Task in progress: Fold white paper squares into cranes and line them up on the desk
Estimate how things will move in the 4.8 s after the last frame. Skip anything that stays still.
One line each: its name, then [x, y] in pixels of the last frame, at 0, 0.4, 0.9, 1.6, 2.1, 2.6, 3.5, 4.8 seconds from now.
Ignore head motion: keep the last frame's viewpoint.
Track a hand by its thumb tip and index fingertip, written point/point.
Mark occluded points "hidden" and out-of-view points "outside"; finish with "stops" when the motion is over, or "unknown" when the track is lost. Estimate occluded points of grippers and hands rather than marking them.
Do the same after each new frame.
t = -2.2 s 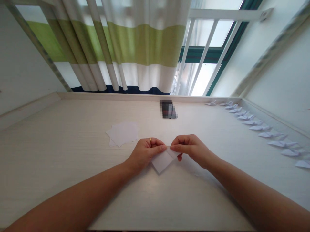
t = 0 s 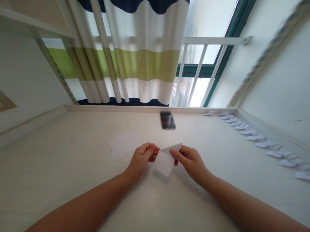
folded white paper square: [166, 160] [170, 153] [165, 160] [167, 162] [166, 163] [163, 164] [164, 164] [163, 168]
left hand: [157, 143]/[159, 150] [159, 145]/[163, 151] [163, 150]/[163, 151] [164, 153]/[165, 154] [165, 151]/[165, 154] [163, 152]/[164, 156] [162, 151]/[162, 155] [164, 152]/[163, 159]
right hand: [171, 149]/[173, 158] [176, 155]/[168, 149] [172, 158]/[166, 147] [169, 150]/[172, 153] [171, 151]/[170, 154] [169, 157]/[162, 154] [172, 158]/[164, 159] [165, 158]/[166, 162]

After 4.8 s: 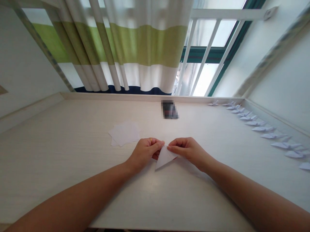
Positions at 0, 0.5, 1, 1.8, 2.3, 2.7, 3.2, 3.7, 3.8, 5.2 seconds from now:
folded white paper square: [165, 157] [166, 156] [166, 154] [166, 155] [166, 155] [165, 157] [164, 157] [164, 151] [163, 149] [162, 155]
left hand: [166, 141]/[165, 148] [168, 147]/[166, 146] [167, 146]/[165, 145] [167, 144]/[166, 146] [167, 144]/[166, 147] [167, 145]/[167, 148] [168, 145]/[165, 148] [165, 140]/[161, 142] [164, 138]/[160, 141] [168, 143]/[165, 145]
right hand: [167, 147]/[168, 151] [168, 145]/[169, 150] [168, 144]/[169, 149] [167, 145]/[169, 150] [168, 145]/[168, 150] [167, 147]/[168, 151] [167, 147]/[168, 152] [174, 144]/[176, 147] [176, 143]/[177, 145] [180, 121]/[179, 125]

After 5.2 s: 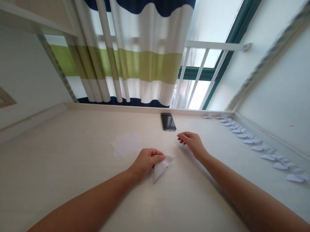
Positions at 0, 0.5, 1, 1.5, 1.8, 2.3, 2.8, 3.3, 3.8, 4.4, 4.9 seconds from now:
folded white paper square: [162, 167] [163, 169] [162, 164] [163, 168] [164, 170] [163, 158] [171, 158] [168, 161] [166, 169] [168, 164] [175, 165]
left hand: [167, 155]/[165, 157] [168, 158]/[166, 159] [166, 153]/[164, 155] [169, 159]/[167, 160] [170, 162]/[168, 162] [165, 150]/[162, 150] [165, 154]/[163, 152] [170, 156]/[165, 157] [170, 160]/[166, 162] [167, 156]/[162, 157] [168, 152]/[167, 150]
right hand: [178, 133]/[177, 137] [173, 113]/[173, 115] [184, 112]/[175, 118] [168, 157]/[169, 165] [170, 162]/[173, 169] [178, 147]/[177, 153] [171, 161]/[173, 167] [168, 168]/[169, 171] [167, 168]/[169, 168] [169, 165]/[168, 162] [178, 165]/[169, 160]

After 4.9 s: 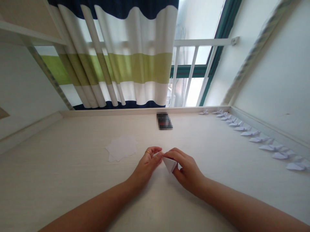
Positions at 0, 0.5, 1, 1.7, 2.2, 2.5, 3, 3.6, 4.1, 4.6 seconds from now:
folded white paper square: [170, 164] [171, 174] [170, 171] [164, 167] [164, 166] [164, 166] [164, 172] [164, 172] [161, 166] [162, 166]
left hand: [161, 151]/[162, 150] [170, 162]/[172, 165] [167, 159]/[167, 165] [164, 156]/[165, 162] [163, 156]/[163, 155] [164, 156]/[162, 154] [166, 162]/[164, 157] [166, 162]/[156, 158] [161, 155]/[149, 154] [163, 156]/[152, 157]
right hand: [173, 164]/[163, 159] [171, 164]/[164, 161] [177, 166]/[169, 165] [164, 156]/[165, 160] [166, 157]/[167, 162] [166, 156]/[168, 161] [163, 158]/[166, 162] [164, 161]/[166, 166] [167, 157]/[172, 163] [164, 156]/[167, 163]

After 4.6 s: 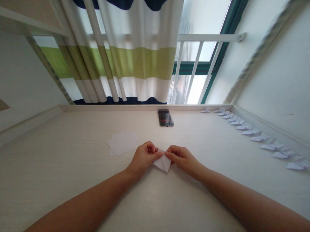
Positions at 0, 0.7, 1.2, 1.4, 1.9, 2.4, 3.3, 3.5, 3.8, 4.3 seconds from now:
folded white paper square: [163, 162] [169, 155] [171, 156] [172, 160] [165, 146] [163, 148] stops
left hand: [165, 152]/[153, 152] [164, 150]/[166, 147] [166, 157]/[168, 148] [169, 166]/[169, 158] [164, 154]/[160, 151] [164, 150]/[159, 152] [164, 152]/[158, 151] [164, 151]/[156, 152] stops
right hand: [165, 152]/[168, 159] [169, 145]/[172, 151] [170, 146]/[172, 152] [168, 147]/[168, 148] [168, 152]/[166, 142] [167, 155]/[167, 151] [168, 152]/[170, 155] stops

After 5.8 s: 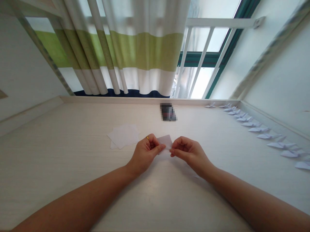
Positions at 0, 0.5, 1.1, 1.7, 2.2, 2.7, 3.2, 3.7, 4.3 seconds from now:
folded white paper square: [165, 144] [165, 143] [165, 143] [168, 150] [167, 149] [169, 147] [169, 145] [169, 145] [167, 147]
left hand: [166, 145]/[158, 147] [167, 144]/[158, 147] [165, 142]/[152, 139] [168, 151]/[160, 146] [166, 147]/[156, 142] [167, 147]/[159, 140] [167, 146]/[160, 144] [166, 146]/[152, 143] [166, 144]/[157, 140]
right hand: [170, 150]/[174, 149] [171, 150]/[177, 148] [173, 146]/[179, 146] [165, 154]/[167, 155] [173, 156]/[165, 147] [168, 151]/[168, 150] [168, 148]/[168, 148] [168, 148]/[167, 148] [165, 153]/[167, 154]

